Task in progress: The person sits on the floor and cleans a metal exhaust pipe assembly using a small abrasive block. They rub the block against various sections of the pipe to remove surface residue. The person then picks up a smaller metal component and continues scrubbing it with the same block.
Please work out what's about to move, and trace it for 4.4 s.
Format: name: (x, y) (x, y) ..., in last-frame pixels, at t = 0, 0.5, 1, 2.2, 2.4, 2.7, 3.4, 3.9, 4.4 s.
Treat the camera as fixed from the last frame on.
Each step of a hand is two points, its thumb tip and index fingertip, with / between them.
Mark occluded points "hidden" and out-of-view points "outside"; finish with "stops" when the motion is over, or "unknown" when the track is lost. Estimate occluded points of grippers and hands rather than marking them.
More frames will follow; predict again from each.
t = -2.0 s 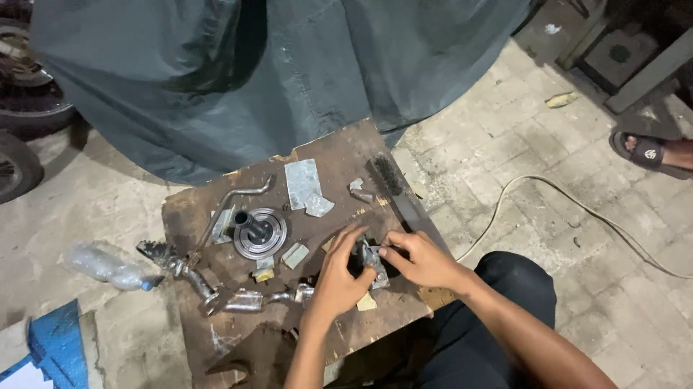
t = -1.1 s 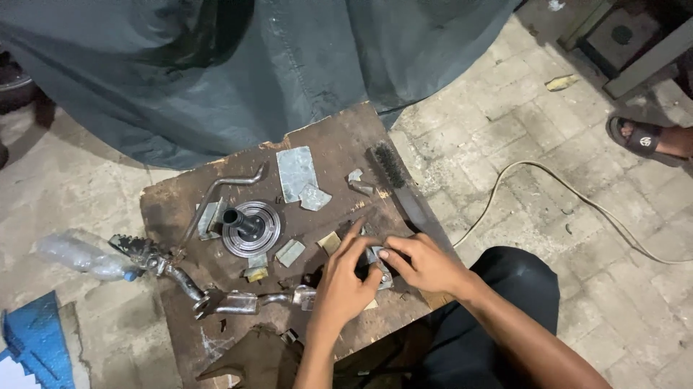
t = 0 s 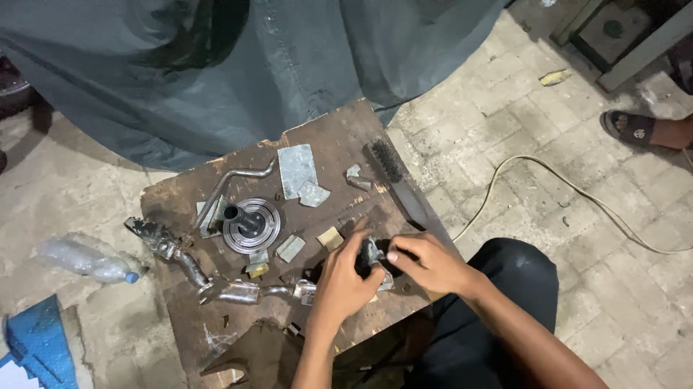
small cast metal component: (375, 260) (377, 262) (380, 262) (380, 269) (381, 271) (383, 274) stops
small gray abrasive piece: (382, 255) (383, 261) (386, 262) (388, 263) (389, 268) (391, 273) (392, 273) (390, 278) (395, 268)
left hand: (373, 269)/(373, 234) (376, 272)/(376, 235) (374, 272)/(376, 234) (379, 277)/(377, 235) (383, 282)/(385, 236) (382, 286)/(388, 238) (385, 288)/(391, 244) (392, 296)/(393, 244) (400, 312)/(386, 239)
right hand: (392, 256)/(396, 260) (389, 266)/(398, 262) (390, 265)/(399, 256) (392, 259)/(376, 261) (394, 267)/(371, 254) (396, 282)/(405, 277) (398, 273)/(374, 260) (398, 277)/(378, 272) (395, 269)/(390, 263)

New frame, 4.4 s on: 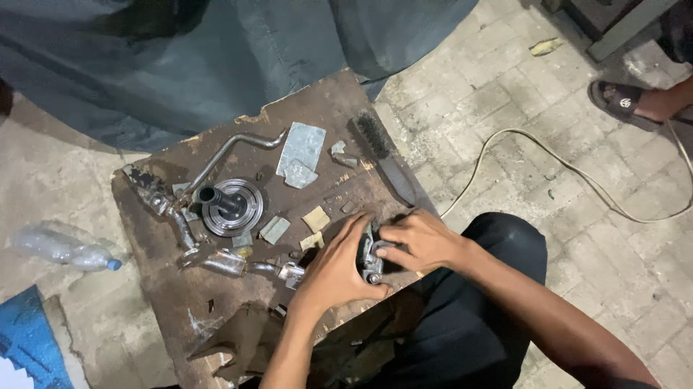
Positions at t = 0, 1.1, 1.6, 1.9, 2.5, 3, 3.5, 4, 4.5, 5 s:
left hand: (385, 290)/(370, 216) (383, 289)/(370, 216) (382, 290)/(372, 217) (384, 285)/(370, 215) (383, 291)/(371, 218) (381, 295)/(360, 218) (380, 272)/(351, 246) (379, 271)/(357, 258) stops
right hand: (380, 247)/(375, 240) (379, 252)/(381, 249) (380, 263)/(389, 252) (379, 251)/(385, 242) (378, 241)/(396, 233) (376, 248)/(391, 236) (373, 257)/(390, 249) (372, 257)/(383, 247) (373, 259)/(389, 249) (373, 250)/(394, 236)

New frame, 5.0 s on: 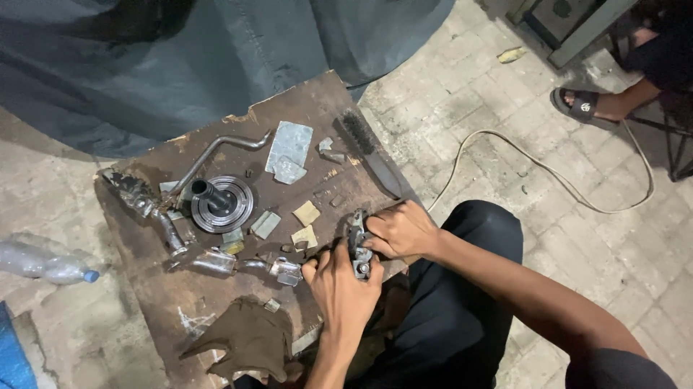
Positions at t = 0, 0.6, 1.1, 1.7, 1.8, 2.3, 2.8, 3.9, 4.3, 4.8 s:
left hand: (372, 259)/(351, 250) (372, 261)/(349, 247) (368, 268)/(349, 257) (379, 281)/(341, 235) (375, 272)/(340, 239) (373, 269)/(343, 240) (371, 270)/(341, 242) stops
right hand: (364, 242)/(383, 228) (365, 241)/(382, 229) (362, 241)/(375, 237) (378, 231)/(382, 238) (377, 234)/(381, 241) (371, 236)/(376, 241) (371, 241)/(378, 249) (370, 247)/(378, 254) (370, 245)/(375, 251) (371, 242)/(374, 249)

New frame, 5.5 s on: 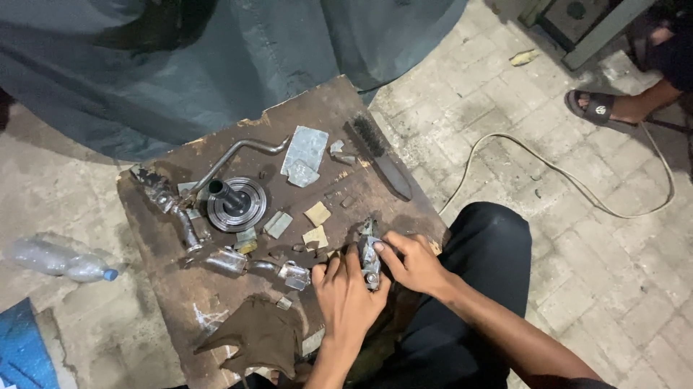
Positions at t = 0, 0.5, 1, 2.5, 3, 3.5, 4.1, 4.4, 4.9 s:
small gray abrasive piece: (374, 242) (372, 240) (371, 247) (372, 243) (374, 246) (372, 244) (386, 237) (389, 247) (388, 248)
left hand: (377, 273)/(354, 250) (379, 273)/(357, 259) (376, 272)/(357, 266) (377, 276)/(358, 265) (376, 276)/(358, 267) (375, 277)/(358, 266) (379, 280)/(358, 259) (379, 281)/(360, 247) (380, 281)/(363, 246)

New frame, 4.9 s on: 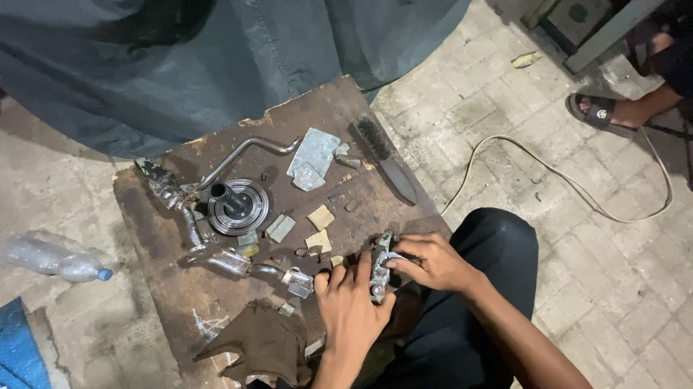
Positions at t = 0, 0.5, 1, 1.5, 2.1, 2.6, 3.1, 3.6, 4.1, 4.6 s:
right hand: (391, 264)/(395, 259) (394, 266)/(404, 264) (395, 265)/(405, 266) (402, 258)/(404, 257) (398, 263)/(408, 265) (392, 272)/(401, 272) (394, 270)/(402, 269) (395, 265)/(403, 265) stops

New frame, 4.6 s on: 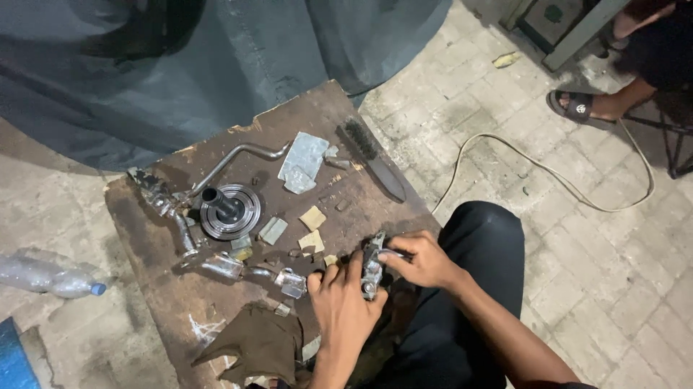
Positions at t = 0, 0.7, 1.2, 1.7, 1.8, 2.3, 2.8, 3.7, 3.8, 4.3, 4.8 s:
small gray abrasive piece: (389, 252) (388, 252) (388, 265) (385, 268) (384, 268) (386, 268) (386, 271) (392, 253) (384, 261) (376, 257) (371, 264)
left hand: (374, 288)/(358, 256) (375, 291)/(357, 258) (371, 289)/(355, 262) (376, 288)/(356, 272) (375, 288)/(357, 275) (376, 289)/(358, 278) (375, 290)/(358, 278) (387, 296)/(354, 251) (385, 301)/(357, 251) (376, 315)/(370, 243) (381, 314)/(369, 261)
right hand: (383, 257)/(394, 259) (383, 256)/(392, 264) (380, 270)/(390, 271) (377, 275)/(396, 271) (377, 275)/(396, 271) (379, 277)/(393, 272) (378, 278)/(393, 274) (396, 259)/(398, 264) (391, 262)/(396, 268) (381, 263)/(387, 260) (376, 267)/(386, 270)

